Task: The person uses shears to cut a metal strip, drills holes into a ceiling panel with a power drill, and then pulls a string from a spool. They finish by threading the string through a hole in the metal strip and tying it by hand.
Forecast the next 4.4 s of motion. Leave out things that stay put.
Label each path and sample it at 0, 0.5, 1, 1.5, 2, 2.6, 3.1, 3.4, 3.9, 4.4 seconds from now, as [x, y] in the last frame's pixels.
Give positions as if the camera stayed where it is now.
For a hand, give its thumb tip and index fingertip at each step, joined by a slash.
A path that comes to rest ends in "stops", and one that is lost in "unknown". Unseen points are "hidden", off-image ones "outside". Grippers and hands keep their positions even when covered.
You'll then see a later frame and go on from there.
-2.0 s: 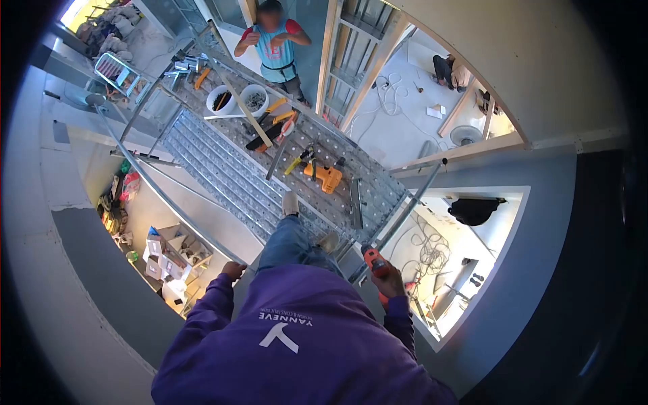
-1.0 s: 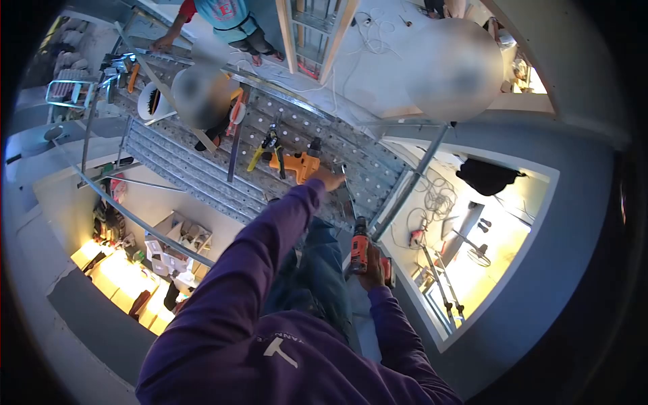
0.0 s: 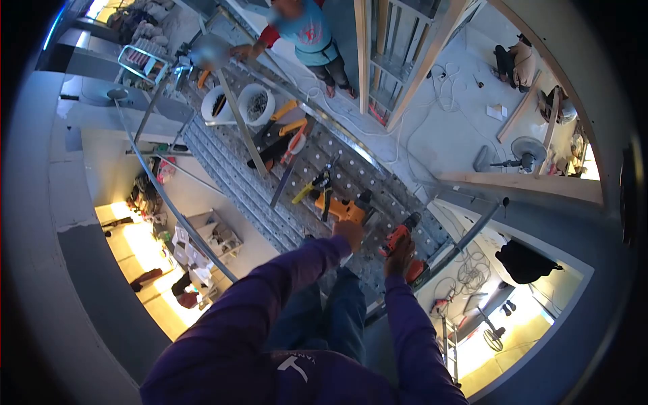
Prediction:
red and black cordless drill: [399, 240] [387, 236] stops
short metal channel strip: [369, 244] [360, 244] [350, 244] stops
left hand: [354, 239]/[354, 236] [358, 242]/[356, 234] [285, 268]/[286, 264] [274, 312]/[276, 315] unknown
right hand: [395, 252]/[410, 234] [385, 257]/[403, 236] [367, 316]/[376, 304] [311, 260]/[327, 248] [311, 265]/[330, 254] [309, 267]/[329, 256] [309, 269]/[327, 259] [303, 266]/[322, 255] [314, 277]/[329, 267] [365, 307]/[379, 296]

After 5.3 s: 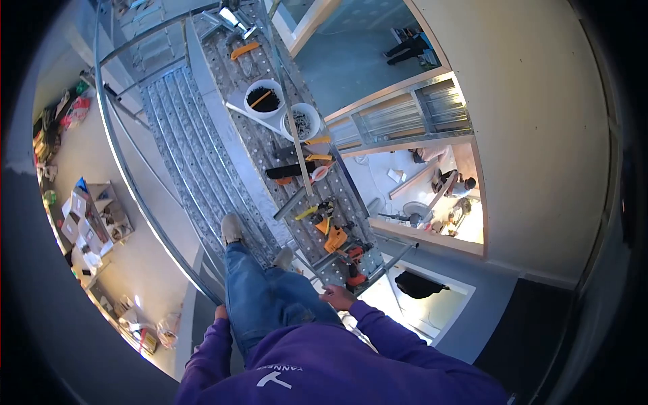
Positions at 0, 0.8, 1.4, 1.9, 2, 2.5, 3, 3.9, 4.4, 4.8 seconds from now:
orange spool of white string: [320, 173] [320, 173] [320, 173] [320, 173] [320, 173] [320, 173] [320, 173] [334, 178] [286, 114] [248, 77]
left hand: [232, 305]/[230, 306] [263, 275]/[236, 263] [266, 276]/[239, 265] [269, 275]/[242, 264] [268, 275]/[242, 263] [268, 276]/[244, 264] [269, 273]/[244, 259] [231, 265]/[211, 257] [211, 220]/[202, 206] [241, 75]/[249, 76]
right hand: [319, 297]/[323, 288] [268, 281]/[277, 262] [271, 276]/[276, 262] [277, 275]/[280, 263] [278, 275]/[280, 262] [278, 271]/[282, 260] [277, 278]/[281, 265] [333, 183]/[337, 182] [289, 125]/[287, 122] [255, 89]/[255, 85]

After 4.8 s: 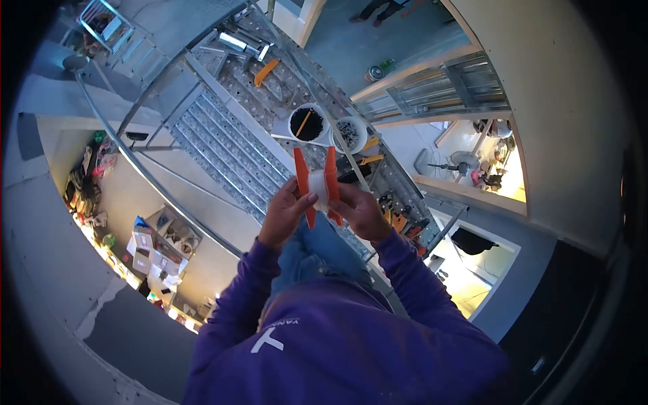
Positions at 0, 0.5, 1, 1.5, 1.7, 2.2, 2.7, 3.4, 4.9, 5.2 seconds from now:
orange spool of white string: [318, 188] [334, 198] [314, 189] [317, 208] [331, 205] [343, 201] [355, 176] [323, 145] [313, 165] [316, 160]
left hand: [313, 193]/[313, 174] [326, 212]/[324, 178] [291, 193]/[315, 163] [296, 216]/[325, 189] [311, 219]/[341, 181] [332, 217]/[349, 174] [368, 204]/[371, 143] [330, 131]/[341, 120] [333, 177]/[338, 145] [335, 176]/[338, 147]
right hand: [330, 202]/[323, 186] [363, 193]/[363, 173] [329, 205]/[337, 193] [333, 210]/[336, 208] [349, 198]/[350, 196] [363, 187]/[357, 185] [380, 179]/[371, 177] [403, 159]/[415, 126] [549, 230]/[547, 240] [547, 214]/[547, 223]

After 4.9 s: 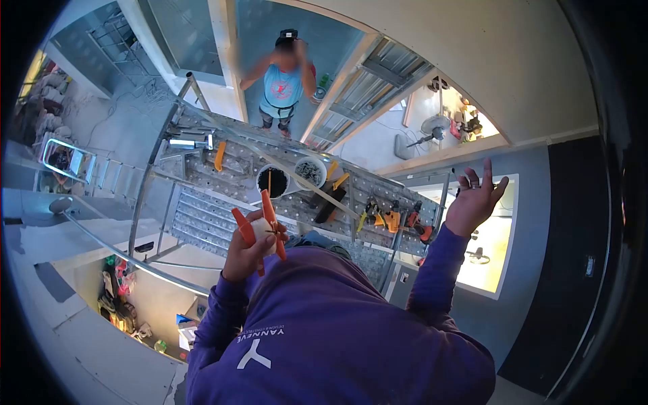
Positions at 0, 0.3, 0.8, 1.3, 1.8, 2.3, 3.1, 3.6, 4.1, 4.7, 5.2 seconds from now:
orange spool of white string: [262, 233] [260, 231] [257, 233] [212, 208] [207, 242] [226, 249] [240, 264] [245, 261] [249, 244] stops
left hand: [273, 237]/[273, 212] [272, 238]/[270, 215] [268, 240]/[268, 217] [229, 218]/[222, 186] [224, 252]/[217, 214] [240, 255]/[236, 228] [217, 266]/[249, 231] [242, 264]/[256, 236] [259, 257]/[257, 224] [261, 256]/[257, 224] [259, 252]/[259, 225]
right hand: [489, 172]/[501, 175] [470, 164]/[488, 164] [466, 161]/[484, 157] [313, 218]/[308, 189] [269, 290]/[250, 272] outside [263, 269]/[260, 256] [260, 266]/[260, 256] [262, 248]/[263, 239] stops

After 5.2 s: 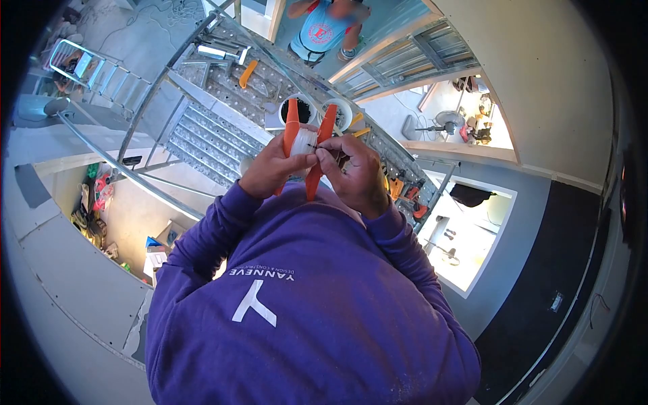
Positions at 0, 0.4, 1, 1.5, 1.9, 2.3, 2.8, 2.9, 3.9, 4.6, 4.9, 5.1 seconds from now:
orange spool of white string: [305, 147] [303, 150] [304, 156] [309, 159] [311, 154] [316, 155] [311, 152] [308, 149] [406, 150] [423, 159] [416, 156] [391, 143]
left hand: [314, 158]/[315, 132] [315, 167]/[315, 134] [305, 154]/[313, 137] [316, 160]/[323, 142] [321, 172]/[324, 135] [323, 170]/[327, 136] [319, 164]/[323, 133] [316, 156]/[319, 127] [215, 94]/[193, 99] [202, 215]/[259, 104] [298, 160]/[280, 108] [346, 149]/[332, 123]
right hand: [322, 154]/[325, 147] [321, 157]/[323, 153] [322, 163]/[325, 156] [326, 165]/[329, 162] [328, 162]/[330, 152] [333, 162]/[337, 156] [328, 161]/[333, 150] [327, 162]/[337, 142] [392, 187]/[393, 140] [437, 194]/[391, 147] [424, 192]/[385, 137] [386, 181]/[370, 108]

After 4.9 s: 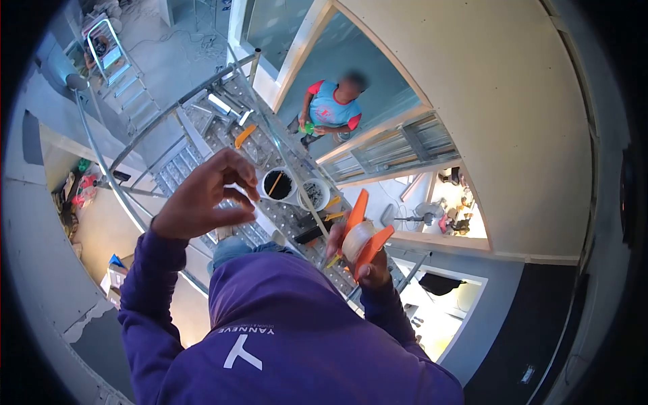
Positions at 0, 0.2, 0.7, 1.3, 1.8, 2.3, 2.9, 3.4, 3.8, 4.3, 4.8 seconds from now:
orange spool of white string: [361, 240] [337, 225] [284, 186] [248, 202] [245, 208] [322, 215] [339, 237] [334, 240] [318, 229] [331, 249] [296, 218]
left hand: [252, 224]/[249, 180] [294, 224]/[288, 201] [292, 189]/[296, 168] [259, 216]/[274, 190] [255, 218]/[266, 191] [315, 194]/[331, 202] [339, 204]/[341, 228] [339, 253]/[340, 230] [322, 226]/[326, 212] [325, 268]/[340, 235] [296, 208]/[307, 208]
right hand: [362, 271]/[339, 221] [325, 257]/[327, 193] [299, 228]/[322, 180] [341, 227]/[341, 224] [311, 257]/[315, 248] [326, 235]/[345, 208] [357, 249]/[357, 245] [355, 250]/[350, 244] [359, 258]/[352, 253] [399, 225]/[394, 221] [351, 284]/[351, 280]

